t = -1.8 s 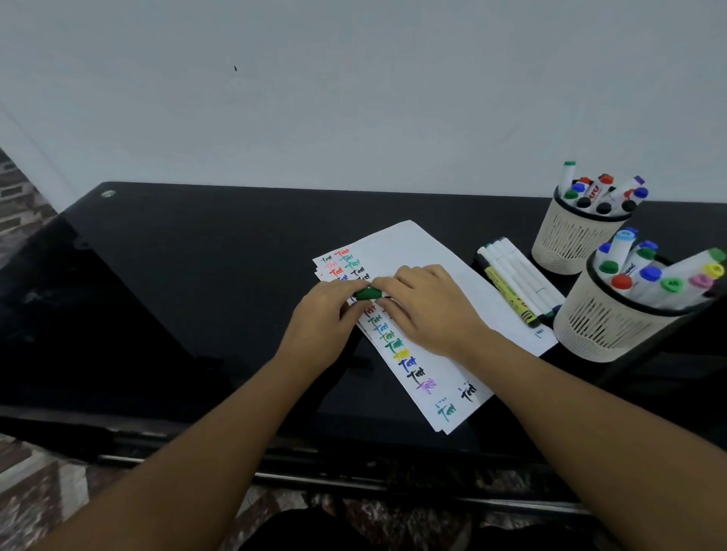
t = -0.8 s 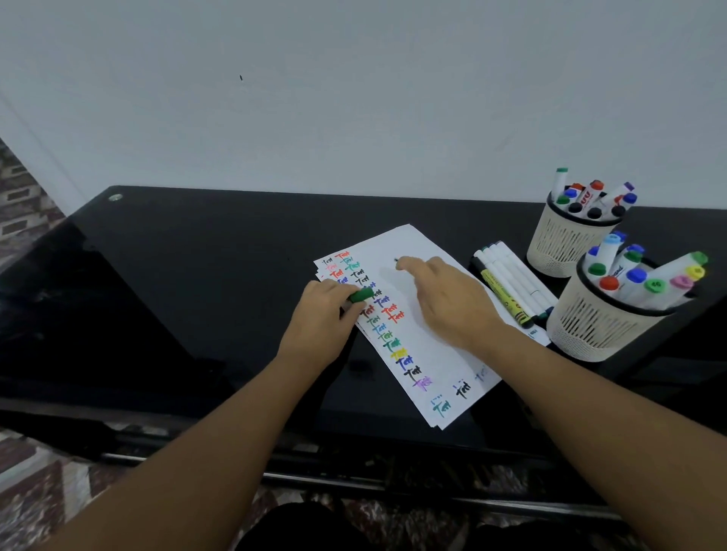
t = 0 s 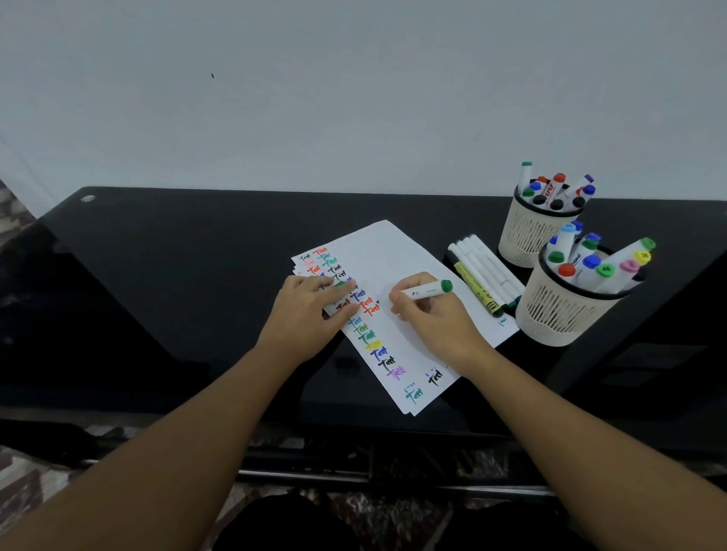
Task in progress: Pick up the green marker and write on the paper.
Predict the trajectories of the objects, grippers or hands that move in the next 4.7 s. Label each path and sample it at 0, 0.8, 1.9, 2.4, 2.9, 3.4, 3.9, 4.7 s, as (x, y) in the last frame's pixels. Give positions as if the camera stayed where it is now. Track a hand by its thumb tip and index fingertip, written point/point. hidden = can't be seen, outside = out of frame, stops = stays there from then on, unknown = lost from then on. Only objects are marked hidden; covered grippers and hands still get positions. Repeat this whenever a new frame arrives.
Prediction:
white marker with green end: (423, 291) (412, 301) (414, 300) (415, 299) (416, 298) (416, 297) (423, 300) (391, 289)
left hand: (353, 303)/(348, 281) (356, 306)/(347, 287) (357, 305)/(349, 288) (356, 306)/(348, 287) (356, 307)/(348, 288) (356, 307)/(348, 288) (336, 296)/(322, 273) (335, 293)/(337, 281)
right hand: (392, 293)/(393, 294) (385, 305)/(385, 308) (390, 304)/(391, 313) (392, 303)/(392, 311) (394, 302)/(394, 307) (393, 301)/(396, 315) (403, 300)/(393, 286) (392, 292)/(384, 280)

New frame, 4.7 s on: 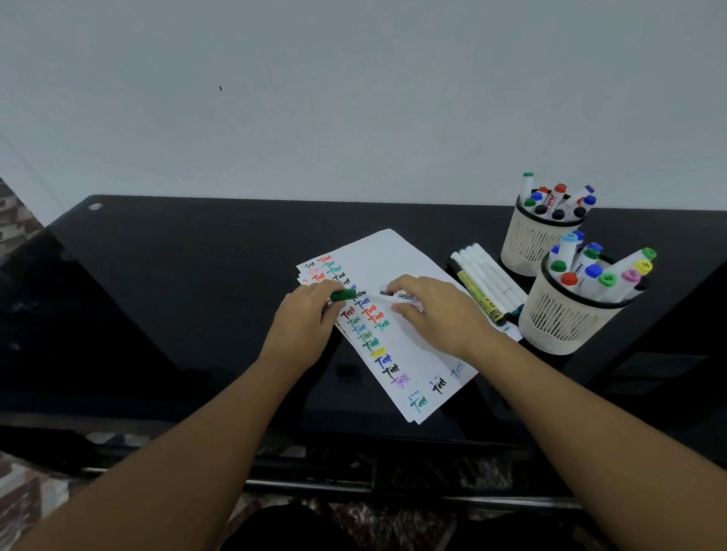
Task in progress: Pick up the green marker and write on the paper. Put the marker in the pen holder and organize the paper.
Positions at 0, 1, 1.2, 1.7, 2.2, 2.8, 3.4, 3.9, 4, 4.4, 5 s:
white marker with green end: (395, 296) (394, 298) (395, 295) (396, 290) (416, 278) (491, 173) (579, 160) (558, 195) hidden hidden hidden
green marker cap: (343, 295) (372, 286) (378, 283) (382, 278) (416, 249) (465, 207) (556, 197) hidden hidden hidden hidden
bunch of white and yellow markers: (487, 283) (487, 283) (487, 283) (487, 283) (487, 283) (487, 283) (487, 283) (487, 283) (487, 283) (487, 283) (472, 265)
left hand: (340, 300)/(341, 289) (359, 315)/(342, 295) (359, 314)/(342, 294) (361, 315)/(343, 293) (372, 323)/(355, 286) stops
right hand: (396, 300)/(388, 288) (388, 292)/(361, 257) (392, 296)/(368, 266) (393, 292)/(373, 262) (403, 277)/(403, 280) (482, 174)/(491, 174) (569, 164)/(585, 164) (554, 195)/(565, 198) (555, 192)/(567, 186) (484, 154)/(488, 161) (455, 278)/(486, 253)

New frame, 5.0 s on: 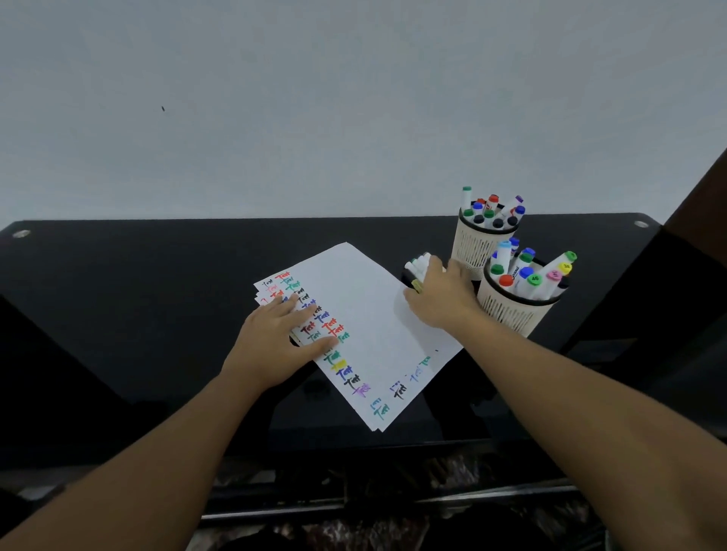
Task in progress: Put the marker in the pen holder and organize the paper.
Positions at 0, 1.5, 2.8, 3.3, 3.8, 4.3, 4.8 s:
bunch of white and yellow markers: (424, 274) (402, 259) (645, 423) outside outside stops
left hand: (333, 338)/(313, 304) (330, 339)/(312, 304) (631, 449)/(611, 394) outside outside (663, 439)/(655, 426) (370, 346)/(338, 329)
right hand: (409, 287)/(435, 262) (400, 270)/(412, 268) (658, 443)/(658, 433) outside outside (693, 431)/(686, 435) (422, 338)/(420, 323)

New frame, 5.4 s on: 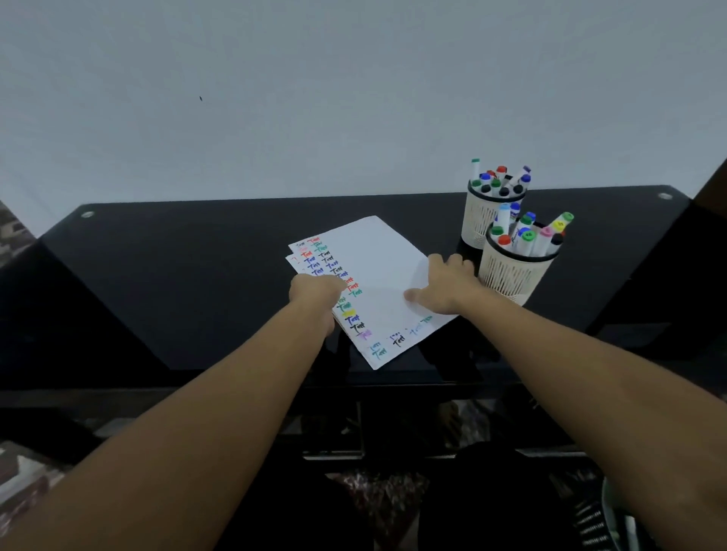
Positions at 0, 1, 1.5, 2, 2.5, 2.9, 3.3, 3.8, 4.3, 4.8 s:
white pen holder with pastel and bright markers: (513, 268) (513, 268) (513, 268) (513, 268) (511, 267) (433, 251) (362, 260) (325, 224) (315, 220) (316, 221)
left hand: (343, 289)/(334, 282) (335, 306)/(317, 282) (340, 307)/(321, 281) (340, 310)/(320, 282) (341, 309)/(322, 283) (348, 301)/(325, 272) (369, 275)/(359, 241) (340, 227)/(314, 206) (333, 219)/(303, 208) (355, 282)/(321, 245)
right hand: (405, 292)/(436, 262) (392, 302)/(398, 276) (402, 305)/(414, 277) (487, 305)/(526, 302) (482, 288)/(534, 264) (415, 279)/(449, 240) (360, 293)/(372, 248) (372, 305)/(392, 266) stops

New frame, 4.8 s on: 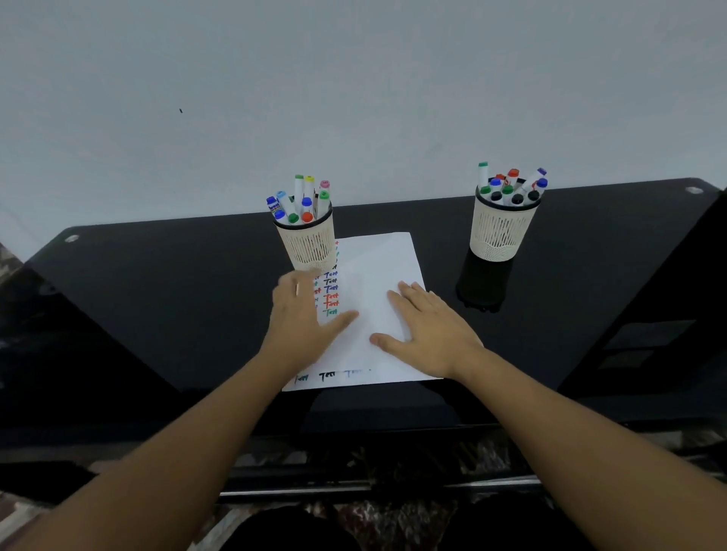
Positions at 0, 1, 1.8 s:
white pen holder with dark-capped markers: (502, 225) (504, 223) (421, 224)
left hand: (355, 309)/(316, 267) (360, 327)/(338, 291) (361, 327)/(338, 290)
right hand: (375, 332)/(393, 286) (474, 246)/(536, 218) (402, 241)/(439, 214)

